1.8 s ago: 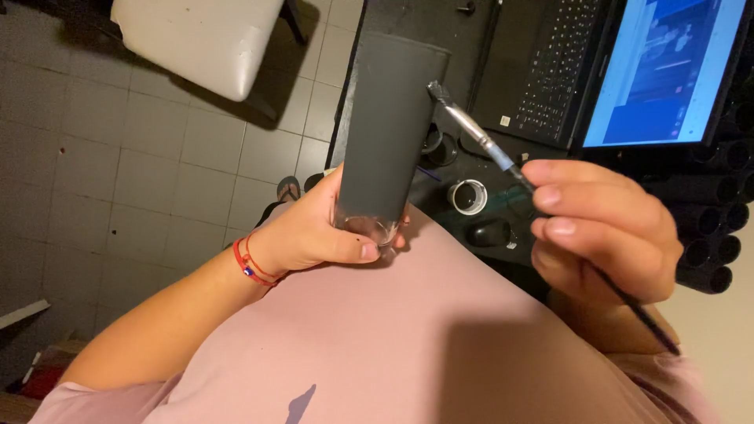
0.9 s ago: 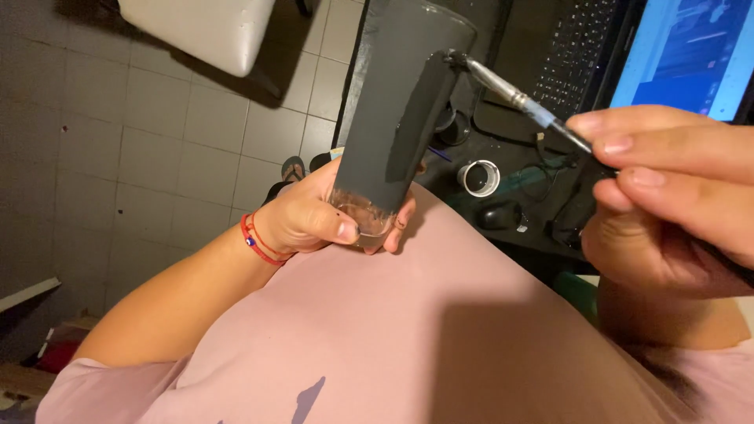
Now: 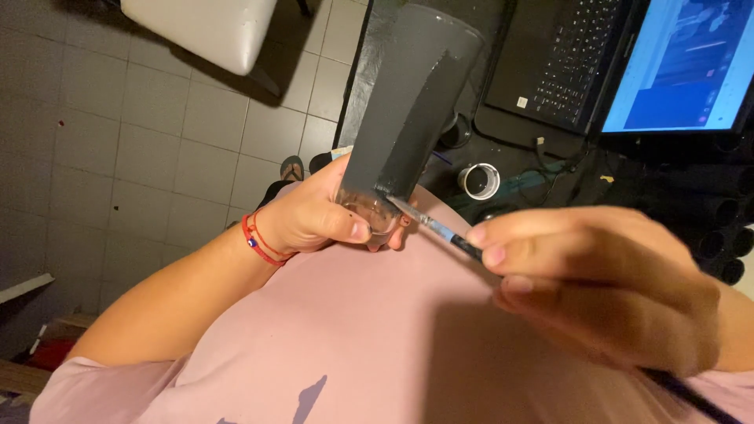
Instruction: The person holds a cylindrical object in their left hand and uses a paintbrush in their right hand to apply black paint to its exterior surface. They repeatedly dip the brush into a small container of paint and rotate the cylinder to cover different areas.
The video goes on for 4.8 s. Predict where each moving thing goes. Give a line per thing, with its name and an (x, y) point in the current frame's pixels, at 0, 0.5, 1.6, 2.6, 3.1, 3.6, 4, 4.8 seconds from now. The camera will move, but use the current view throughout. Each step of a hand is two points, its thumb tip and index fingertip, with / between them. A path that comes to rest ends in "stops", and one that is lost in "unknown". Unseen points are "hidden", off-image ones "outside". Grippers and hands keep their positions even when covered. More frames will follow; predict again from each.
tall glass painted black: (408, 124) (405, 133) (404, 155) (405, 140) (401, 128) (395, 127) (399, 122) (401, 135)
paintbrush with black handle: (507, 269) (575, 139) (654, 184) (529, 243) (513, 220) (502, 217) (494, 231) (582, 114)
left hand: (367, 240)/(411, 213) (362, 243)/(399, 214) (341, 253)/(416, 205) (344, 242)/(400, 214) (335, 227)/(413, 192) (341, 223)/(412, 188) (351, 227)/(395, 211) (348, 232)/(387, 220)
right hand: (532, 323)/(504, 282) (667, 204)/(600, 171) (679, 235)/(723, 233) (526, 282)/(542, 268) (668, 254)/(545, 241) (699, 279)/(532, 268) (532, 261)/(532, 267) (595, 109)/(612, 144)

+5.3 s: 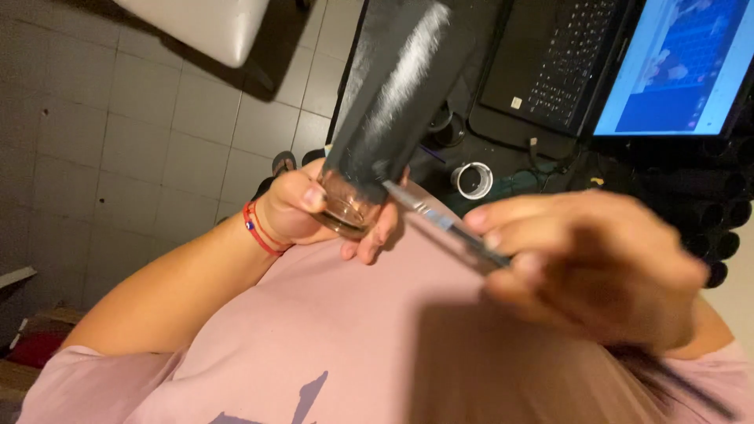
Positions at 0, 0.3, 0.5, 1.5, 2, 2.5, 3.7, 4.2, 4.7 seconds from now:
tall glass painted black: (397, 115) (392, 115) (394, 120) (389, 150) (389, 130) (389, 120) (390, 147) (357, 119) (324, 102)
paintbrush with black handle: (512, 266) (506, 267) (556, 149) (602, 167) (488, 304) (500, 250) (620, 99) (572, 120) (487, 120)
left hand: (320, 209)/(402, 186) (316, 208)/(393, 199) (316, 212)/(395, 203) (306, 238)/(392, 225) (310, 224)/(392, 211) (315, 219)/(392, 206) (327, 254)/(377, 225) (324, 230)/(357, 171) (319, 210)/(337, 166)
right hand: (506, 276)/(498, 255) (517, 267)/(520, 244) (605, 135)/(598, 203) (607, 180)/(589, 154) (493, 325)/(507, 307) (495, 289)/(505, 238) (700, 114)/(655, 110) (562, 102)/(573, 117) (479, 116)/(478, 119)

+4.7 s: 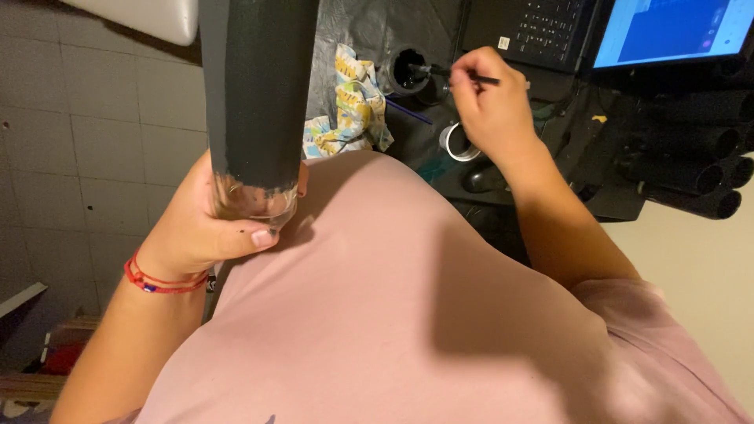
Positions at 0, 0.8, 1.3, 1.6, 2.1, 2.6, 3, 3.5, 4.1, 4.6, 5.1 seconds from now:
tall glass painted black: (257, 100) (258, 94) (245, 79) (278, 50) (311, 62) (321, 73) (327, 75) (330, 87) (345, 95) (342, 104) (333, 119)
paintbrush with black handle: (468, 77) (433, 71) (522, 45) (612, 71) (502, 147) (514, 230) (585, 161) (555, 213) (674, 121) (576, 228) (641, 239)
left hand: (276, 233)/(292, 173) (264, 228)/(272, 147) (232, 208)/(285, 143) (249, 202)/(311, 181) (260, 225)/(347, 168) (268, 234)/(356, 176) (275, 238)/(352, 185) (274, 242)/(348, 199) (280, 237)/(355, 184) (253, 233)/(356, 180) (250, 240)/(354, 201)
right hand: (458, 72)/(458, 77) (416, 70)/(417, 68) (559, 25)/(545, 39) (720, 76)/(698, 79) (539, 208)/(528, 173) (501, 246)/(505, 221) (595, 182)/(570, 134) (551, 248)/(532, 217) (694, 152)/(661, 94) (566, 250)/(561, 208) (637, 281)/(633, 244)

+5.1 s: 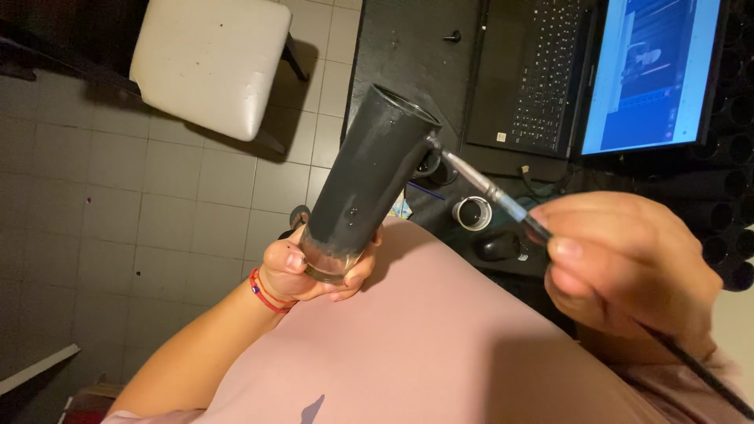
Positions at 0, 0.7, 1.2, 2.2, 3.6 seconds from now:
tall glass painted black: (365, 185) (370, 193) (376, 197) (362, 180) (380, 163)
paintbrush with black handle: (560, 247) (545, 233) (586, 230) (534, 240) (518, 256)
left hand: (302, 267)/(378, 244) (305, 276)/(377, 244) (318, 291)/(376, 241) (290, 266)/(371, 249) (329, 257)/(385, 226)
right hand: (564, 277)/(553, 250) (538, 249)/(533, 225) (583, 221)/(595, 249) (541, 264)/(549, 247) (514, 262)/(504, 247)

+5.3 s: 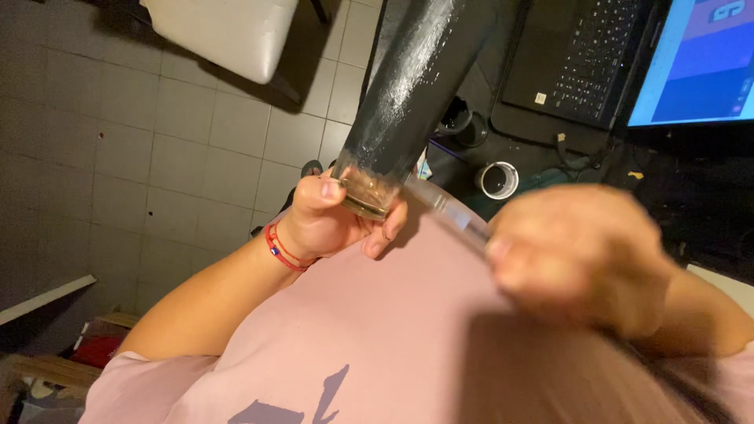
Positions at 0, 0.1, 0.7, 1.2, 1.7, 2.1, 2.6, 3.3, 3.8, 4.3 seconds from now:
tall glass painted black: (415, 94) (406, 91) (401, 85) (408, 78) (374, 77) (449, 138) (443, 123) (471, 117) (438, 82) (444, 85)
paintbrush with black handle: (512, 257) (516, 233) (520, 212) (682, 201) (642, 210) (737, 145) (656, 95) (675, 114) (539, 231) (602, 179)
left hand: (342, 196)/(403, 201) (341, 194)/(387, 227) (370, 196)/(381, 209) (366, 194)/(372, 172) (358, 206)/(359, 124) (374, 218)/(421, 184) (333, 194)/(419, 204) (408, 225)/(395, 195) (425, 191)/(391, 178) (420, 193)/(403, 172)
right hand: (626, 263)/(590, 264) (529, 260)/(512, 247) (526, 220)/(524, 211) outside/(670, 224) (668, 239)/(672, 236) (729, 148)/(676, 135) (582, 83)/(643, 82) (639, 99)/(676, 82) (534, 234)/(512, 204) (571, 182)/(552, 174)

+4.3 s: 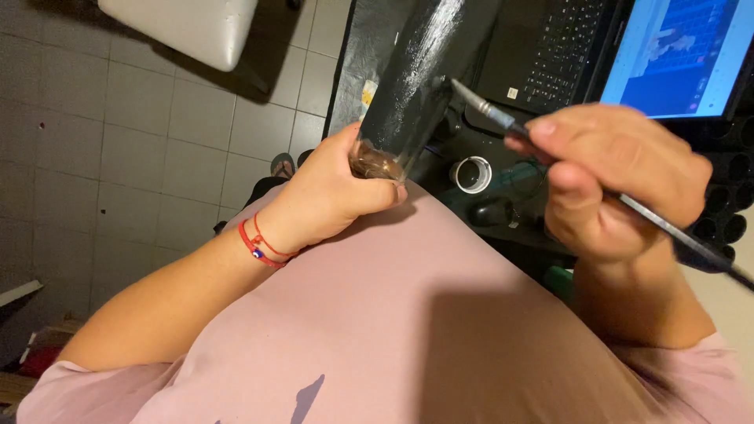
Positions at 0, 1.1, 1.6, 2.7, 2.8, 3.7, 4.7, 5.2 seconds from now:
tall glass painted black: (422, 77) (416, 88) (420, 95) (419, 83) (416, 83) (407, 77) stops
paintbrush with black handle: (583, 177) (654, 121) (673, 148) (587, 188) (634, 157) (544, 221) (491, 228) (753, 96)
left hand: (398, 189)/(379, 167) (386, 201)/(373, 175) (390, 200)/(374, 178) (388, 187)/(364, 169) (387, 186)/(363, 168) (375, 175)/(348, 130) (353, 167)/(323, 117) (359, 169)/(332, 107)
right hand: (554, 180)/(532, 171) (627, 92)/(596, 92) (659, 127)/(619, 131) (584, 210)/(545, 199) (588, 157)/(578, 164) (552, 215)/(537, 211) (471, 208)/(472, 184) outside/(753, 85)

